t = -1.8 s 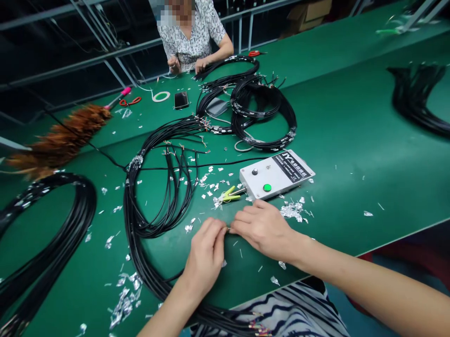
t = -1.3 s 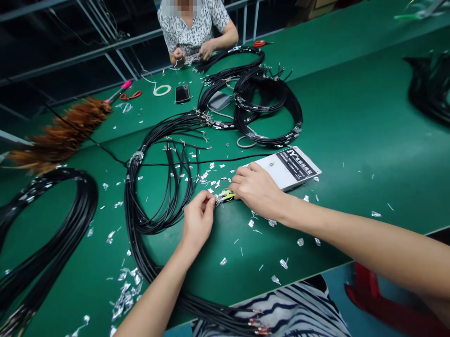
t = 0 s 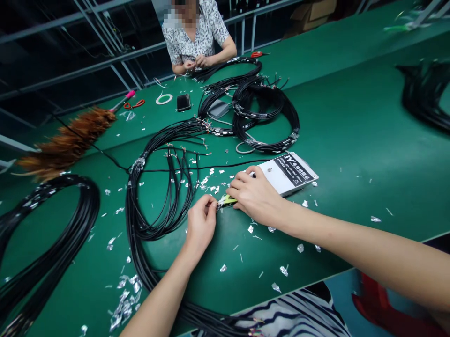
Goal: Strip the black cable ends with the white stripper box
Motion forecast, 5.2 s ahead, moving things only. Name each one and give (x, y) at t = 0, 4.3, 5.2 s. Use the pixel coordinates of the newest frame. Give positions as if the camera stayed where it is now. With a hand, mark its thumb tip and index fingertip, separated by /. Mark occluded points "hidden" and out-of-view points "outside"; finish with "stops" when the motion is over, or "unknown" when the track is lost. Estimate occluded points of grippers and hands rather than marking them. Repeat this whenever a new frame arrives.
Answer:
black cable: hidden (159, 293) (184, 290)
left hand: (216, 201)/(217, 209) (156, 289)/(165, 304) (244, 248)/(246, 261)

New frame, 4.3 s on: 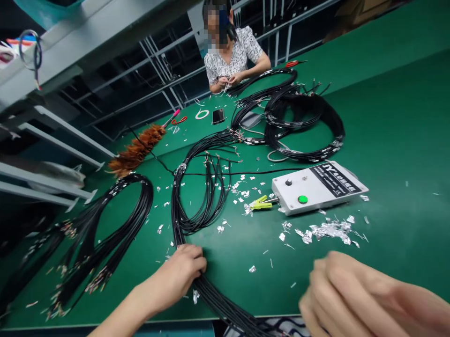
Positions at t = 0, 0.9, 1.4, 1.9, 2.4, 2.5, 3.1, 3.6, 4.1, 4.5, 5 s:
black cable: (197, 271) (222, 267) (211, 262) (213, 258) (217, 260) (217, 261) (217, 259) (218, 263) (215, 264) (219, 269) (218, 266)
left hand: (195, 267)/(201, 282) (275, 247)/(277, 260) (256, 232)/(260, 243) (253, 227)/(258, 242) (261, 228)/(265, 230) (260, 226)/(260, 230) (261, 224)/(259, 224) (258, 226)/(260, 230) (255, 222)/(253, 230) (254, 226)/(253, 235) (261, 227)/(258, 232)

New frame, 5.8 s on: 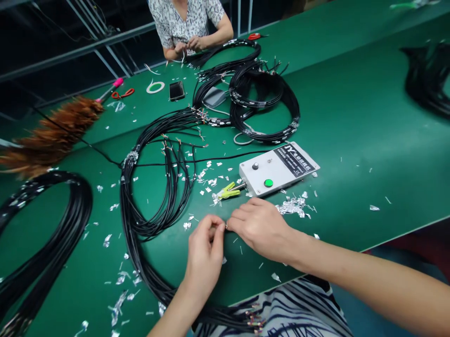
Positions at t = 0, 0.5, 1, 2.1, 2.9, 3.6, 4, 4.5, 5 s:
black cable: (177, 285) (175, 284) (164, 272) (211, 200) (207, 218) (186, 203) hidden hidden hidden
black cable: hidden hidden hidden hidden hidden hidden (200, 290) (184, 270) (176, 275)
left hand: (223, 224)/(225, 231) (217, 221)/(224, 227) (213, 197)/(212, 201) (215, 196)/(215, 200) (214, 225)/(206, 218) (175, 227)/(175, 229) (187, 287)/(185, 294) (260, 243)/(260, 254) (244, 235)/(239, 235)
right hand: (230, 222)/(236, 230) (233, 213)/(237, 218) (234, 186)/(236, 191) (281, 188)/(274, 182) unknown

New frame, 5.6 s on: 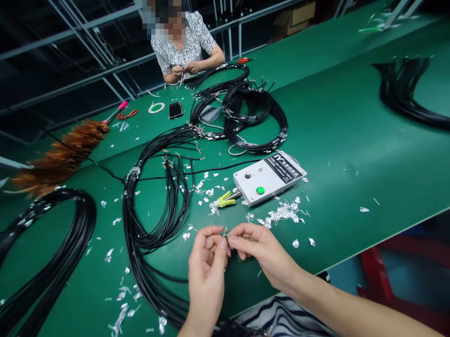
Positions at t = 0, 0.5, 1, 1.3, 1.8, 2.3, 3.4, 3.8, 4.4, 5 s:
black cable: (172, 278) (176, 281) (175, 286) (172, 288) (169, 286) (169, 279) (165, 267) (166, 267) (165, 269) (157, 286)
left hand: (228, 235)/(222, 231) (231, 235)/(228, 227) (224, 231)/(221, 238) (226, 232)/(222, 241) (224, 226)/(217, 239) (223, 222)/(217, 234) (214, 205)/(210, 209) (214, 205)/(211, 210) (214, 206)/(211, 212) (216, 236)/(207, 233)
right hand: (225, 237)/(228, 241) (225, 233)/(227, 240) (235, 229)/(229, 229) (226, 237)/(235, 241) (225, 233)/(223, 237) (231, 223)/(236, 231) (232, 193)/(231, 198) (232, 195)/(229, 197) (271, 201)/(266, 204) (224, 238)/(219, 228)

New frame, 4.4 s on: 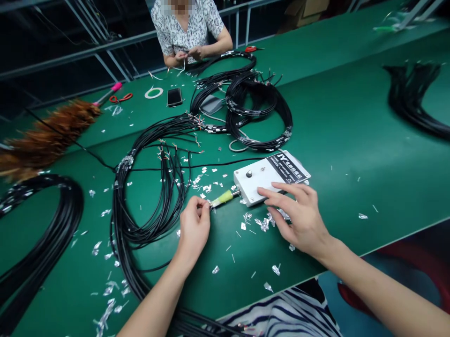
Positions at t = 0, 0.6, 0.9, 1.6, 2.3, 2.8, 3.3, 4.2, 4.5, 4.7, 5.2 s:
black cable: (156, 269) (147, 291) (203, 251) hidden hidden hidden hidden hidden hidden hidden hidden
black cable: hidden hidden hidden hidden (159, 314) (155, 281) (169, 284) (161, 281) (165, 280) (166, 281) (165, 286)
left hand: (211, 204)/(208, 209) (213, 237)/(203, 234) (193, 265)/(199, 266) (192, 291)/(192, 289) (178, 319)/(187, 332) (216, 276)/(219, 283) (241, 275)/(245, 284) (233, 233)/(233, 237) (231, 232)/(231, 237) (230, 235)/(230, 238) (234, 232)/(235, 230)
right hand: (272, 203)/(267, 206) (221, 240)/(216, 229) (217, 233)/(219, 231) (231, 244)/(236, 246) (234, 251)/(237, 250) (262, 232)/(241, 254) (273, 223)/(257, 235) (230, 226)/(234, 230) (231, 224)/(230, 226) (228, 228)/(227, 231) (225, 240)/(232, 239)

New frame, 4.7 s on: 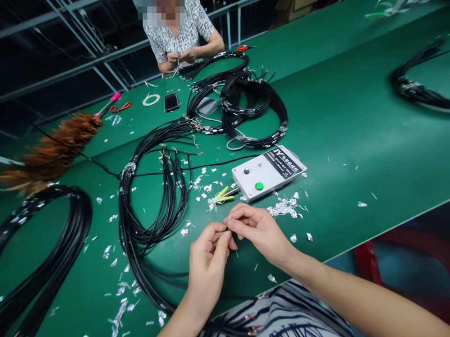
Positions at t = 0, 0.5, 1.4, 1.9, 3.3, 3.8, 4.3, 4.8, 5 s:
black cable: (172, 274) (172, 279) (167, 287) (156, 270) (159, 269) (148, 284) (180, 274) hidden hidden
left hand: (230, 229)/(231, 233) (234, 226)/(235, 225) (216, 234)/(226, 240) (208, 204)/(209, 209) (208, 203)/(210, 209) (205, 220)/(203, 214) (189, 222)/(189, 234) (195, 301)/(206, 301) (189, 311)/(195, 320)
right hand: (227, 222)/(228, 226) (226, 234)/(233, 234) (225, 227)/(235, 233) (229, 190)/(232, 196) (268, 196)/(262, 198) (261, 219)/(251, 224) (256, 265)/(249, 274) (273, 236)/(265, 239) (263, 243)/(255, 246)

